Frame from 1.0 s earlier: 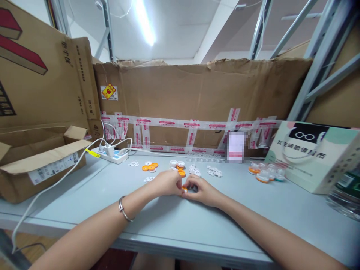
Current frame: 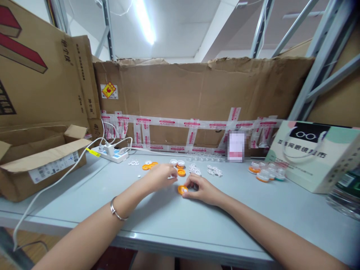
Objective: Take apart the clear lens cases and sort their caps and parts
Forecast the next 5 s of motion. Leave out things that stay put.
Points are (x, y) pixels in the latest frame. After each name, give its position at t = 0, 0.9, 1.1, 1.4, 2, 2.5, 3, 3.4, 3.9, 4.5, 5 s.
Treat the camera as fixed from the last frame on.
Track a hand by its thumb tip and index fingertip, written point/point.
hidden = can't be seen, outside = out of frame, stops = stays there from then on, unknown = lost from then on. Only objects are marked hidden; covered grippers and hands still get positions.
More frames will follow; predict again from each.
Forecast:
left hand: (174, 180)/(175, 180) (186, 195)/(183, 194) (188, 197)/(183, 195) (168, 178)/(168, 181) (166, 175)/(165, 177) (183, 188)/(181, 188) (184, 189)/(179, 189) (183, 189)/(178, 190) (185, 188)/(180, 189) (183, 187)/(180, 188) (128, 171)/(129, 173)

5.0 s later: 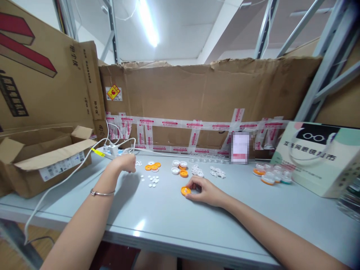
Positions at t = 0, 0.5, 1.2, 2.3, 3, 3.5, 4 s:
orange cap: (186, 191) (186, 189) (186, 186) (147, 168) stops
left hand: (131, 171)/(132, 173) (136, 172)/(136, 175) (147, 180)/(150, 182) (146, 160)/(149, 162) (187, 192)/(189, 192) (182, 190)/(185, 193) (162, 156)/(163, 158)
right hand: (186, 195)/(186, 191) (186, 194)/(186, 188) (186, 193)/(187, 186) (189, 181)/(186, 179) (204, 168)/(201, 166) unknown

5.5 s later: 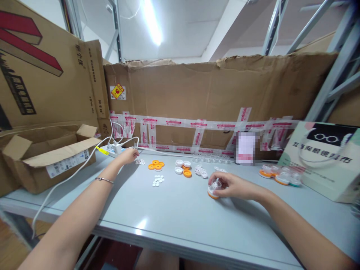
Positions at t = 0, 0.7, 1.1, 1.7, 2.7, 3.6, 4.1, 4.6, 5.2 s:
orange cap: (213, 195) hidden hidden hidden hidden (193, 197) (198, 201) stops
white lens cup: (214, 191) (200, 186) (201, 188) (196, 190) (196, 191) (193, 193) (198, 196) stops
clear lens case cover: (215, 184) (204, 180) (206, 183) (217, 167) (235, 166) hidden hidden hidden hidden
white lens holder insert: hidden hidden hidden (195, 186) (196, 187) (204, 166) (201, 169) (196, 172) (193, 173)
left hand: (135, 156)/(138, 157) (208, 203)/(196, 190) (196, 195)/(193, 194) (198, 196)/(195, 192) (199, 198)/(195, 194) (196, 201)/(193, 194) (201, 185)/(198, 177) (197, 176)/(201, 173) (195, 177)/(197, 172)
right hand: (215, 193)/(211, 187) (194, 186)/(204, 182) (197, 189)/(199, 187) (212, 168)/(210, 163) (235, 166)/(234, 165) (203, 169)/(198, 172) (202, 170)/(197, 165) (199, 175)/(201, 174) (197, 175)/(193, 176)

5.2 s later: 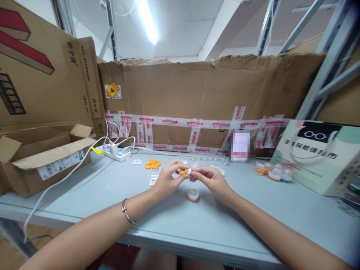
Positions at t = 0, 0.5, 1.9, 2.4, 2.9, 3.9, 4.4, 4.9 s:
small white lens basket: hidden hidden (192, 176) (206, 162) hidden hidden hidden hidden
left hand: (190, 176)/(192, 171) (189, 180)/(192, 180) (189, 178)/(192, 178) (186, 172)/(189, 167) (186, 170)/(189, 165) (188, 176)/(191, 175) (189, 178)/(191, 179) (191, 176)/(191, 172)
right hand: (192, 174)/(189, 175) (189, 176)/(186, 178) (190, 176)/(186, 175) (206, 161)/(205, 160) (202, 160)/(202, 158) (189, 173)/(186, 174) (189, 177)/(187, 176) (191, 172)/(189, 173)

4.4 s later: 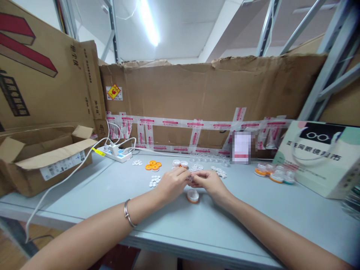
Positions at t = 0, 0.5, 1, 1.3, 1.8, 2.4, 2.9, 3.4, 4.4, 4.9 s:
white lens holder insert: (190, 177) (190, 174) (189, 172) (191, 174) (187, 173) (185, 172) (186, 173) hidden hidden hidden
small white lens basket: hidden hidden hidden (194, 176) (206, 165) (202, 166) hidden hidden hidden hidden
left hand: (189, 179)/(191, 180) (190, 177)/(190, 174) (190, 176)/(190, 171) (190, 176)/(191, 172) (190, 177)/(188, 173) (188, 174)/(188, 172) (192, 180)/(187, 171) (189, 178)/(189, 177) (186, 176)/(186, 180) (193, 202)/(190, 193)
right hand: (189, 178)/(187, 177) (191, 173)/(189, 174) (190, 173)/(191, 175) (192, 174)/(193, 177) (207, 165)/(207, 167) (202, 166)/(200, 167) (200, 168)/(199, 170) (217, 165)/(217, 168) (241, 160)/(240, 158) (193, 202)/(192, 193)

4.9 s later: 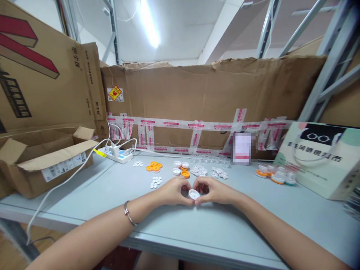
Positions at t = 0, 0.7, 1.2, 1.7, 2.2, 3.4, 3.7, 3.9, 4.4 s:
white lens cup: (193, 194) (186, 170) stops
left hand: (195, 204)/(192, 194) (191, 202)/(191, 195) (192, 202)/(190, 194) (191, 203)/(191, 193) (190, 195)/(190, 194) (159, 176)/(159, 181) (153, 180)/(154, 185) (155, 177)/(156, 183) (188, 195)/(192, 201)
right hand: (195, 203)/(194, 194) (185, 173)/(186, 171) (183, 175)/(185, 173) (193, 205)/(190, 189) (191, 203)/(191, 196) (191, 201)/(187, 194) (191, 201)/(186, 195) (191, 201)/(186, 194) (190, 202)/(187, 198)

